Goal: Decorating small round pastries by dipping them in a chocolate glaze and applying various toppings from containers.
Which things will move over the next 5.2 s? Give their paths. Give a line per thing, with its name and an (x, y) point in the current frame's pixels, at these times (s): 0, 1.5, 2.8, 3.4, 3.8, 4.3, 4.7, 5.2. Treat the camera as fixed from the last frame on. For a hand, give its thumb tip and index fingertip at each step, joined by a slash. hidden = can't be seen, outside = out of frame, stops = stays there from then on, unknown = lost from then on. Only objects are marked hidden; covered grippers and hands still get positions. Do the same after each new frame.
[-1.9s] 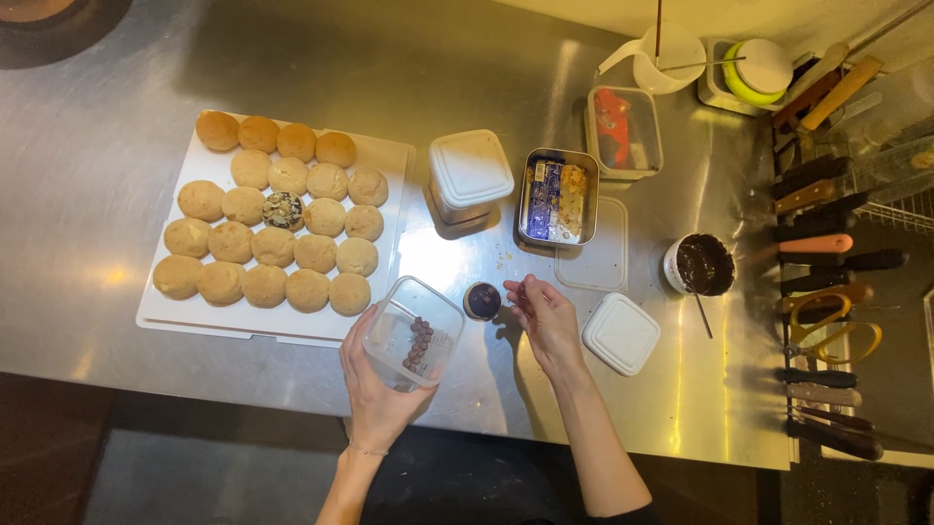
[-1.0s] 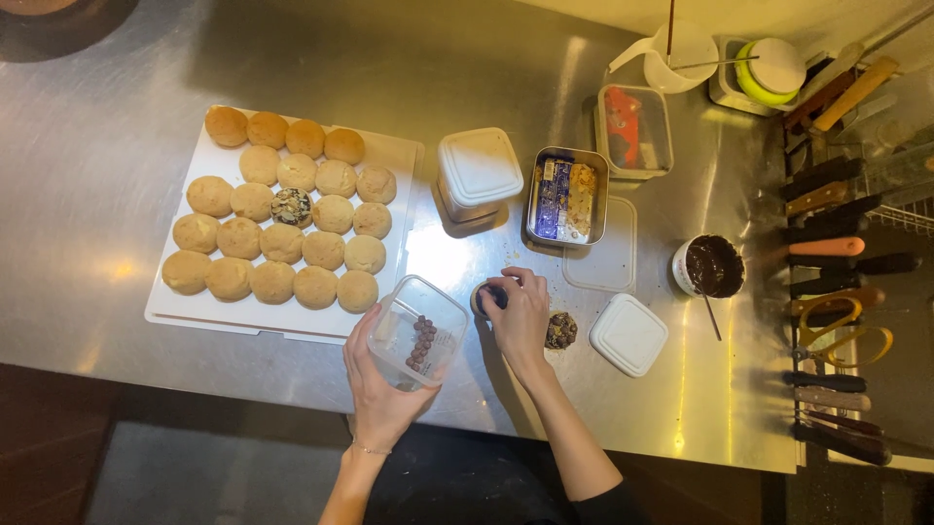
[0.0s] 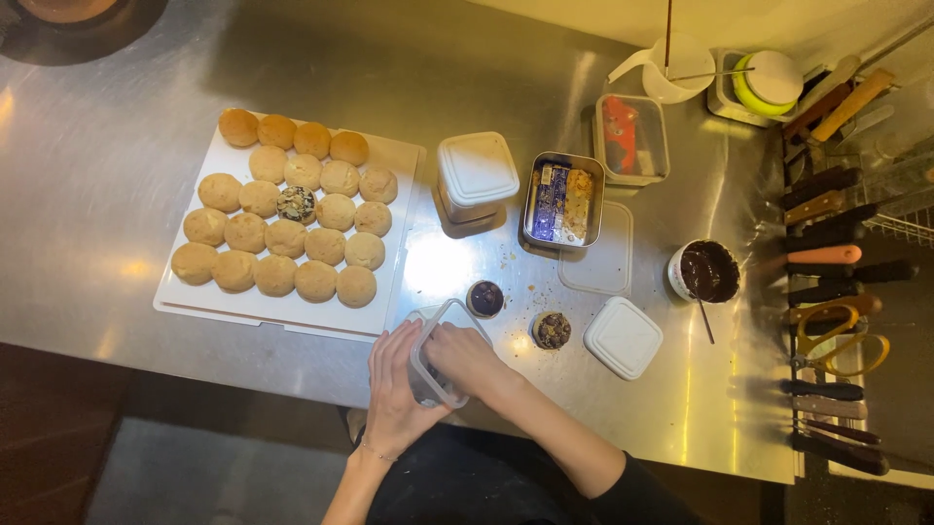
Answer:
clear container of chocolate balls: (445, 354) (420, 346) (448, 359) (426, 353) stops
left hand: (465, 384)/(419, 331) (443, 378)/(384, 326) (470, 399)/(429, 345) (449, 385)/(393, 335) stops
right hand: (450, 367)/(431, 351) (512, 300)/(512, 291) (438, 384)/(417, 359) (493, 323)/(493, 315) (489, 319)/(496, 314) (487, 317)/(498, 310) (493, 320)/(497, 304) (482, 313)/(486, 306)

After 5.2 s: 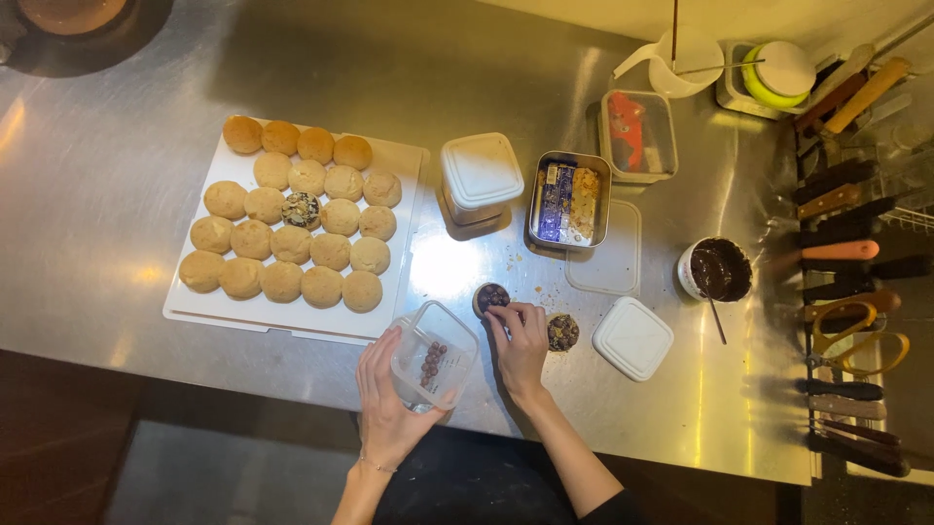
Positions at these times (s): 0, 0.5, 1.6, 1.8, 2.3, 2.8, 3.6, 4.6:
clear container of chocolate balls: (432, 356) (456, 364) (668, 344) (737, 265) (728, 179) stops
white square lid: (632, 338) (620, 328) (680, 338) (749, 257) (734, 169) (750, 167) stops
clear container of golden crumbs: (479, 185) (479, 185) (479, 185) (479, 185) (479, 185) (475, 187) (478, 227) (418, 349)
white square lid: (482, 169) (482, 169) (482, 169) (482, 169) (482, 169) (482, 169) (547, 195) (561, 205)
left hand: (454, 386)/(396, 335) (475, 409)/(419, 334) (644, 391)/(646, 296) (720, 315)/(728, 218) (665, 150)/(660, 114) (484, 230)/(422, 150) (505, 266)/(444, 191) (451, 387)/(370, 340)
right hand: (489, 313)/(494, 306) (585, 350)/(636, 297) (673, 409)/(677, 312) (732, 322)/(743, 233) (715, 203)/(754, 144) (534, 238)/(543, 175) (540, 219)/(558, 165) (506, 299)/(505, 295)

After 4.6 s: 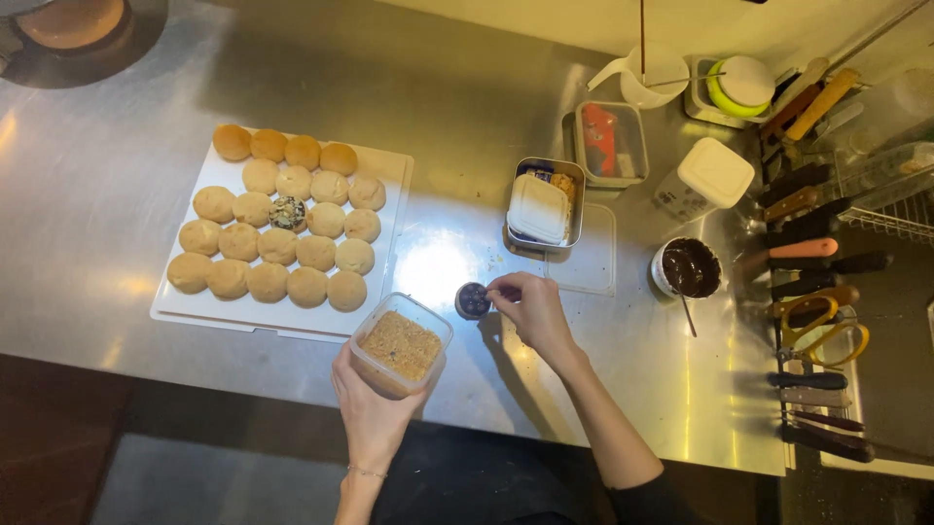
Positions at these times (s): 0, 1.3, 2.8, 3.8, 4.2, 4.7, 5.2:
clear container of golden crumbs: (398, 346) (388, 355) (463, 155) stops
left hand: (430, 382)/(351, 337) (424, 386)/(342, 349) (487, 180)/(445, 137) (169, 204)/(142, 177) (197, 213)/(180, 188) (245, 263)/(223, 238) (249, 254)/(232, 230)
right hand: (484, 297)/(483, 293) (482, 283)/(478, 285) (508, 287)/(502, 275) (510, 322)/(548, 308) (476, 310)/(488, 296) (360, 280)/(385, 257) (346, 278)/(379, 248)

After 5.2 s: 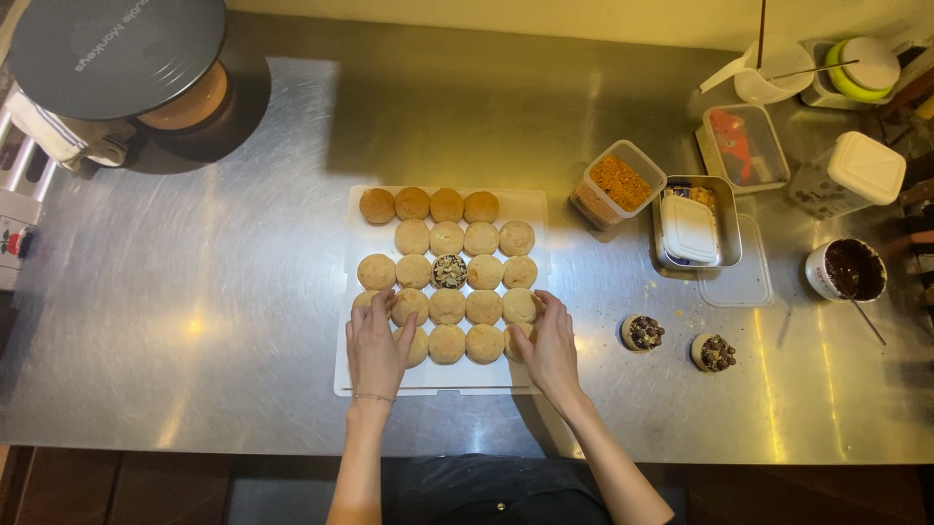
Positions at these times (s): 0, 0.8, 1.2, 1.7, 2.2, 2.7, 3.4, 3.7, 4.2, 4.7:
plain round pastry: (518, 306) (518, 306) (518, 306) (518, 306) (518, 306) (519, 301) (554, 325) (600, 353) (523, 306) (520, 305)
left hand: (414, 316)/(395, 295) (390, 322)/(380, 303) (417, 317)/(397, 292) (425, 319)/(399, 289) (423, 320)/(401, 288) (367, 330)/(359, 308) (509, 349)/(538, 344) (566, 353)/(600, 346) (449, 382)/(453, 374) (410, 369)/(413, 355)
right hand: (512, 326)/(537, 291) (474, 316)/(490, 281) (514, 316)/(530, 291) (526, 324)/(543, 298) (523, 324)/(543, 298) (506, 317)/(528, 279) (536, 342)/(573, 294) (581, 374)/(622, 324) (509, 312)/(534, 288) (517, 311)/(538, 287)

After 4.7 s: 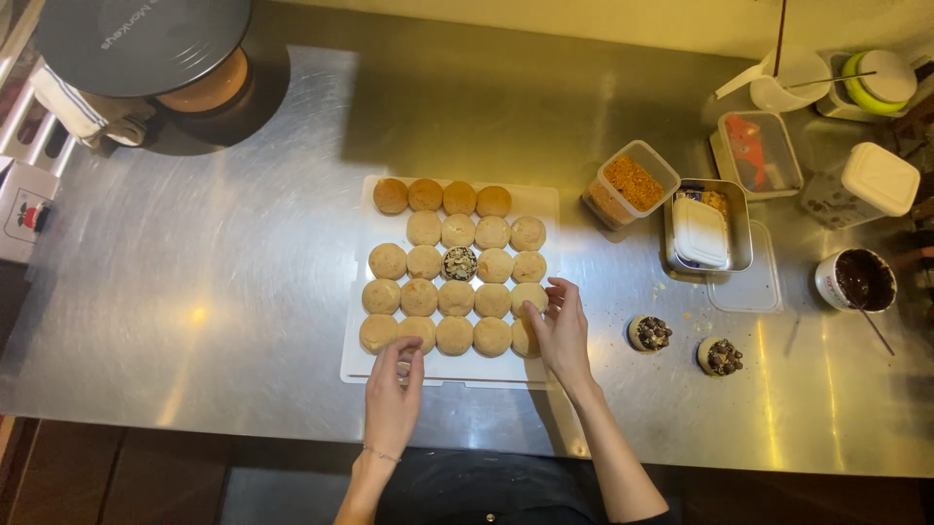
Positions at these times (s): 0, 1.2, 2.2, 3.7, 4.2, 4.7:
plain round pastry: (495, 265) (495, 265) (544, 257) (460, 262) stops
chocolate pastry with nut topping: (460, 262) (458, 264) (485, 267) hidden (496, 265) (496, 264)
round golden pastry: (419, 298) (419, 298) (419, 298) (419, 298) (423, 295) (542, 347)
left hand: (417, 357)/(421, 344) (472, 280)/(446, 253) (501, 284)/(475, 253) (417, 285)/(406, 277) (435, 315)/(414, 281) (517, 329)/(523, 333)
right hand: (526, 305)/(547, 282) (503, 284)/(519, 264) (529, 267)/(579, 240) (464, 272)/(468, 253) (500, 281)/(498, 263) (547, 388)/(560, 320)

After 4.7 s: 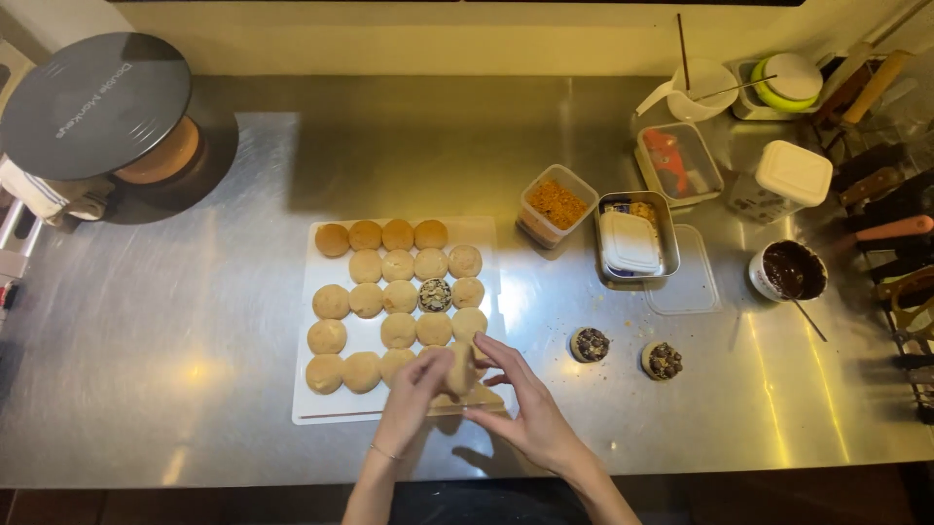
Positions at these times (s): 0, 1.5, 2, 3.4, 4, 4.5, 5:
round golden pastry: (458, 370) (786, 270) (766, 273) (851, 283) (774, 269) (756, 274) (784, 266)
thin metal spoon: (808, 319) (808, 319) (808, 319) (808, 319) (788, 340) (789, 345) (793, 338)
left hand: (446, 356)/(457, 359) (789, 327)/(774, 324) (782, 331)/(771, 329) (790, 337)/(787, 310) (798, 342)/(772, 327) (804, 348)/(778, 332) (787, 356)/(767, 337)
right hand: (469, 410)/(476, 343) (775, 292)/(773, 261) (763, 294)/(758, 265) (813, 307)/(867, 283) (770, 292)/(765, 259) (757, 295)/(750, 265) (774, 290)/(772, 257)

